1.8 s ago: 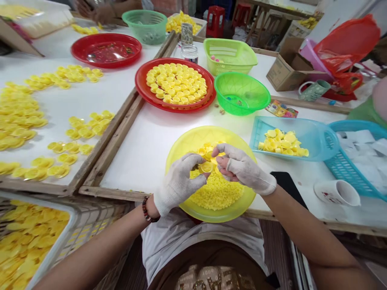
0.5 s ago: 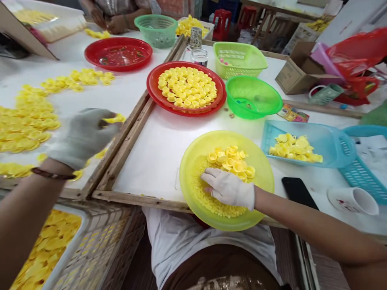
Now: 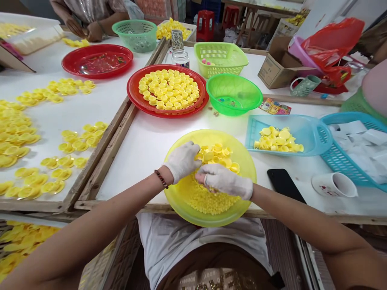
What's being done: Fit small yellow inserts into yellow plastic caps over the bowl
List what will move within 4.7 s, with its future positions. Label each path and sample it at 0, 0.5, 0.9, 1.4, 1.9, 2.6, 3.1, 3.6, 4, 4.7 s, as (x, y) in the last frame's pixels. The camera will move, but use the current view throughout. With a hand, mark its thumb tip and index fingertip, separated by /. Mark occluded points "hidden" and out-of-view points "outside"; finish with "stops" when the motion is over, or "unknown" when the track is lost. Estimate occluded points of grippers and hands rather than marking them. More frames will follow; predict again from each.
yellow plastic cap: hidden (206, 175) (198, 174) (198, 173) (187, 178) (166, 174) (4, 150) hidden hidden hidden
handful of small yellow inserts: (210, 187) (218, 166) (219, 172) (220, 178) hidden hidden hidden hidden hidden (222, 155)
left hand: (206, 151)/(202, 147) (209, 182)/(208, 175) (201, 181)/(201, 171) (201, 180)/(199, 169) (191, 185)/(190, 175) (171, 181)/(167, 168) (22, 150)/(10, 153) (68, 135)/(69, 134) (194, 159)/(199, 156) (208, 166)/(208, 171)
right hand: (194, 181)/(202, 184) (214, 139)/(213, 151) (215, 154)/(220, 163) (210, 169)/(208, 171) (197, 180)/(204, 181) (203, 193)/(201, 195) (204, 195)/(199, 192) (187, 185)/(186, 182) (192, 189)/(203, 195) (224, 131)/(219, 145)

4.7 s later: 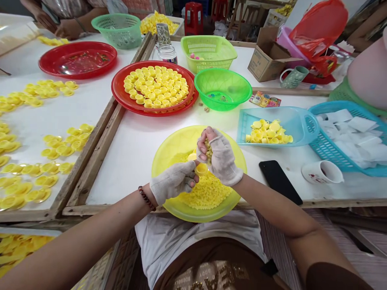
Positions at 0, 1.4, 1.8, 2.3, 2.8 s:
yellow plastic cap: (201, 169) (197, 168) (197, 167) (133, 159) (8, 156)
left hand: (198, 162)/(199, 167) (197, 160)/(195, 173) (197, 174)/(194, 157) (140, 164)/(138, 152) (13, 158)/(8, 152)
right hand: (208, 126)/(205, 141) (201, 167)/(209, 175) (203, 164)/(207, 172) (188, 181)/(195, 187) (189, 188)/(196, 194)

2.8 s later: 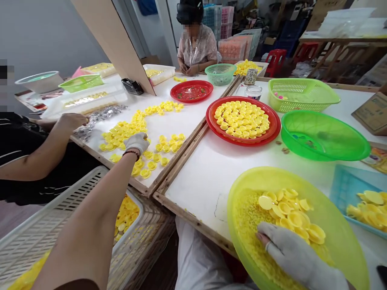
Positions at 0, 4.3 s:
bunch of yellow caps: (158, 153) (140, 140)
left hand: (149, 143)/(147, 139) (139, 150)/(132, 142)

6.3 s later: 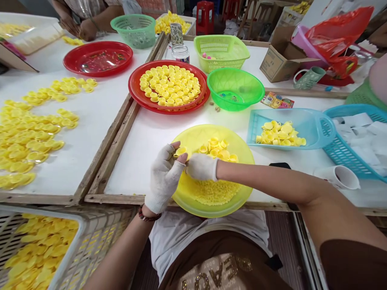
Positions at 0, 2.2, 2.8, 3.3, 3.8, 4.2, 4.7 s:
yellow plastic cap: (181, 151) hidden (52, 182) stops
yellow plastic cap: hidden hidden hidden (213, 170) (211, 166) (165, 160) (195, 168)
handful of small yellow inserts: hidden (218, 174) (230, 160) (218, 160) hidden hidden hidden
left hand: (186, 154)/(179, 144) (61, 173)/(33, 183) (210, 143)/(207, 137) (213, 177)/(210, 174) (209, 176)/(207, 165) (174, 167)/(169, 157) (194, 177)/(193, 166)
right hand: (184, 168)/(186, 167) (205, 161)/(214, 170) (222, 141)/(224, 152) (212, 132)/(205, 137) (227, 130)/(223, 144) (218, 145)/(224, 156) (203, 176)/(206, 180)

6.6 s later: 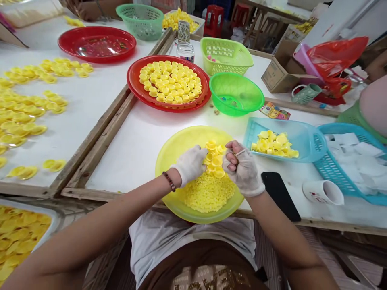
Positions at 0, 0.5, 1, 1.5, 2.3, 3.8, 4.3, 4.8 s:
yellow plastic cap: hidden (211, 172) (209, 172) (208, 174) (202, 164) (197, 160) stops
handful of small yellow inserts: (235, 164) (231, 163) (227, 162) (224, 161) hidden hidden hidden hidden
left hand: (204, 165)/(206, 161) (211, 167)/(207, 171) (206, 169)/(202, 173) (205, 171)/(202, 174) (199, 160)/(196, 165) (193, 160)/(192, 162) stops
right hand: (234, 142)/(229, 148) (229, 138)/(221, 147) (227, 137)/(221, 148) (225, 139)/(219, 149) (213, 157)/(210, 159) (209, 175)/(200, 169) (208, 175)/(197, 164) (206, 179)/(194, 172)

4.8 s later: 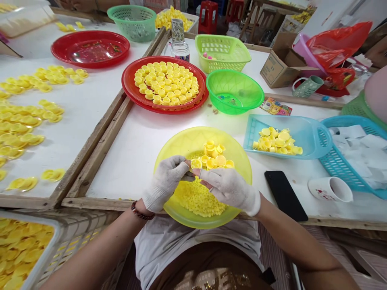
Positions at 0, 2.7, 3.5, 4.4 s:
yellow plastic cap: (196, 164) (21, 173) (21, 173) hidden
yellow plastic cap: hidden hidden (203, 174) (8, 189)
handful of small yellow inserts: hidden (218, 174) (225, 168) hidden
left hand: (191, 165)/(191, 166) (209, 153)/(207, 147) (203, 183)/(203, 175) (35, 186)/(20, 184)
right hand: (207, 183)/(194, 177) (207, 157)/(213, 167) (221, 143)/(222, 156) (204, 168)/(211, 178)

